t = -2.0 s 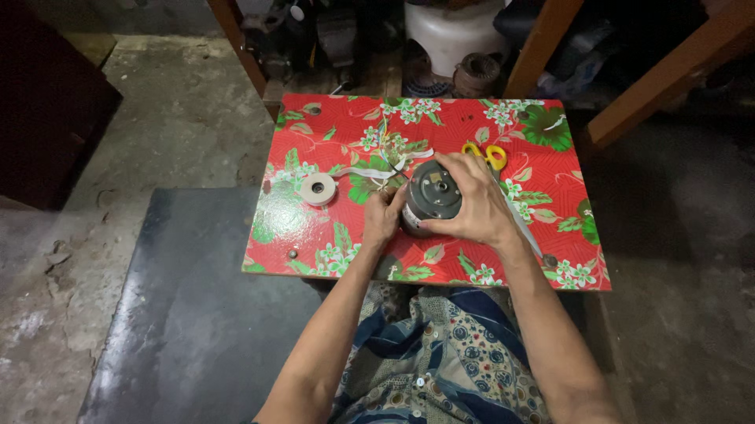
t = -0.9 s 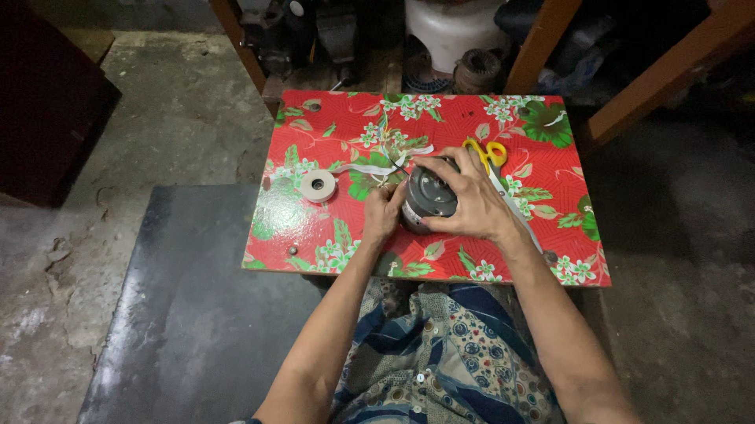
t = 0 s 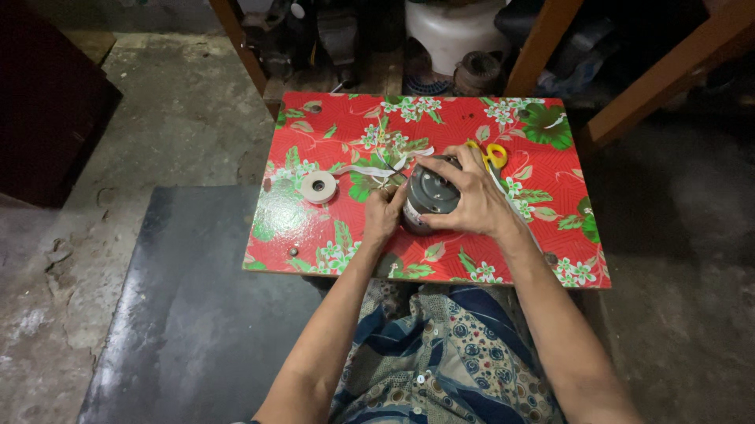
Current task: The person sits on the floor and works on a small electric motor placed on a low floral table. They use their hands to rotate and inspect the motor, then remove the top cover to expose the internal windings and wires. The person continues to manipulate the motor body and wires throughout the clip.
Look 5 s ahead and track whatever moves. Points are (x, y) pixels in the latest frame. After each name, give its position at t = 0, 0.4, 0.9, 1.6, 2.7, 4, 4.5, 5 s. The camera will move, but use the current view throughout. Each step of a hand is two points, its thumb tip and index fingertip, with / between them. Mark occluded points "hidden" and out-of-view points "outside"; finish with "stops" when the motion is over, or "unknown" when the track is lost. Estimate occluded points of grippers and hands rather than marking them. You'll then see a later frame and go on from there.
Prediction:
right hand: (427, 221)/(419, 160) (424, 228)/(420, 155) (419, 224)/(401, 173) (418, 220)/(402, 170) (407, 210)/(412, 163) (439, 135)/(412, 113) (397, 178)/(393, 126) (402, 150)/(411, 92)

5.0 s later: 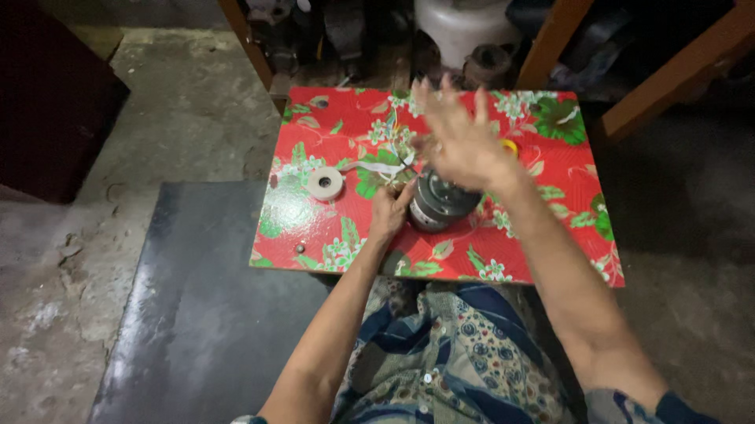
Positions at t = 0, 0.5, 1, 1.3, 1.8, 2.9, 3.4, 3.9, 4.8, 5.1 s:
right hand: (409, 142)/(419, 82) (415, 138)/(429, 69) (407, 159)/(421, 89) (431, 160)/(428, 103) (441, 232)/(412, 176) (438, 233)/(419, 166) (399, 173)/(404, 122) (454, 144)/(448, 106) (501, 121)/(442, 112) (493, 113)/(431, 113)

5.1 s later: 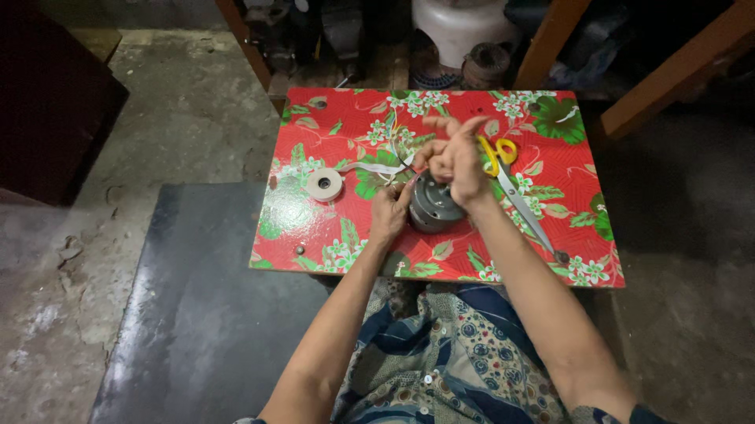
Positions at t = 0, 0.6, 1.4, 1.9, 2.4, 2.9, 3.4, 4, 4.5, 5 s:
right hand: (492, 114)/(430, 114) (482, 106)/(412, 129) (507, 108)/(433, 112) (503, 113)/(435, 119) (498, 123)/(408, 145) (441, 140)/(392, 171) (448, 143)/(396, 173) (560, 112)/(483, 121) (530, 118)/(463, 133) (544, 120)/(476, 128)

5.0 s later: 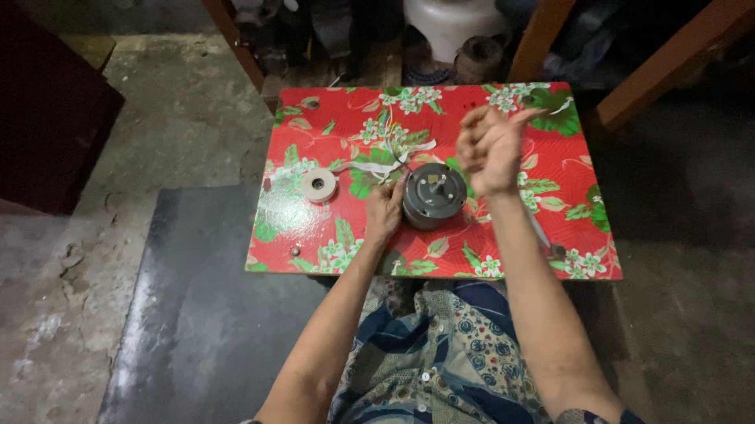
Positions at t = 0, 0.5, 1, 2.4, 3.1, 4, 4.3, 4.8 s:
dark gray cylindrical electric motor with wires: (433, 196) (435, 194) (433, 194) (443, 196) (445, 174) stops
left hand: (403, 179)/(403, 192) (404, 177)/(407, 187) (404, 177)/(406, 188) (441, 201)/(393, 159) (439, 208)/(413, 124) (419, 173)/(420, 141) (432, 179)/(418, 141) (415, 172)/(420, 144)
right hand: (539, 115)/(471, 124) (522, 116)/(459, 129) (490, 110)/(437, 129) (490, 152)/(463, 161) (498, 161)/(485, 138) (493, 169)/(464, 147) (498, 166)/(463, 148) (489, 171)/(464, 148)

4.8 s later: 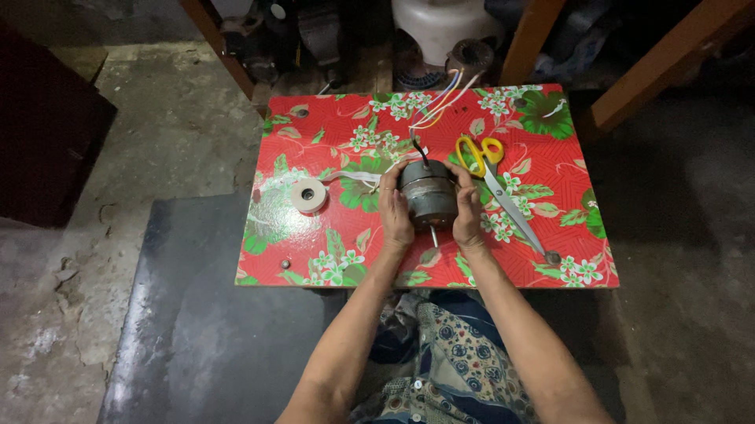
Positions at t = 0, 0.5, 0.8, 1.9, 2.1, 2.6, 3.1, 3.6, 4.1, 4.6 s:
left hand: (397, 191)/(403, 162) (398, 193)/(403, 162) (400, 196)/(405, 163) (405, 189)/(402, 159) (449, 217)/(395, 158) (451, 227)/(394, 165) (444, 227)/(397, 167) (444, 232)/(408, 166) (432, 227)/(405, 167) (436, 227)/(407, 168)
right hand: (472, 187)/(447, 163) (473, 185)/(442, 162) (473, 186)/(440, 162) (460, 172)/(432, 156) (456, 169)/(431, 158) (455, 175)/(427, 161) (480, 166)/(431, 159) (473, 177)/(448, 158) (482, 165)/(443, 149) (472, 164)/(441, 150)

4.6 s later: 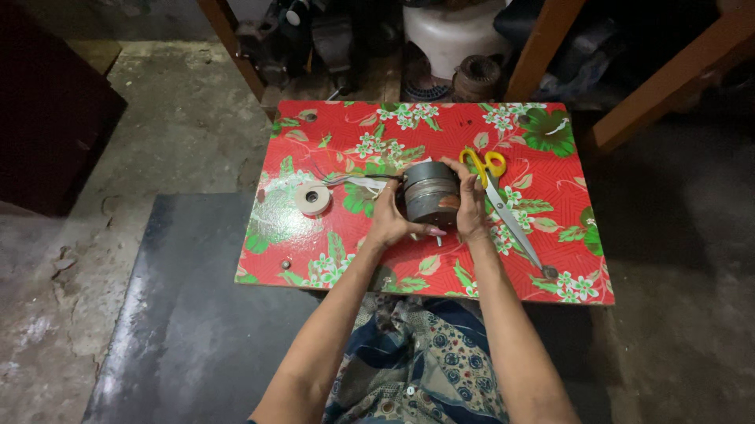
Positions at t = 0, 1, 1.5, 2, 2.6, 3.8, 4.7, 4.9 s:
dark gray cylindrical electric motor with wires: (432, 194) (429, 196) (435, 195) (442, 208) (431, 203) (427, 201) (425, 205) (422, 204)
left hand: (437, 233)/(412, 174) (441, 236)/(412, 165) (435, 234)/(409, 163) (433, 212)/(420, 213) (411, 183)/(408, 199) (433, 238)/(407, 180) stops
right hand: (475, 173)/(445, 158) (435, 181)/(426, 161) (486, 174)/(443, 161) (473, 151)/(463, 157) (465, 148)/(457, 157) (428, 230)/(426, 168) (425, 234)/(422, 175) (422, 235)/(426, 171)

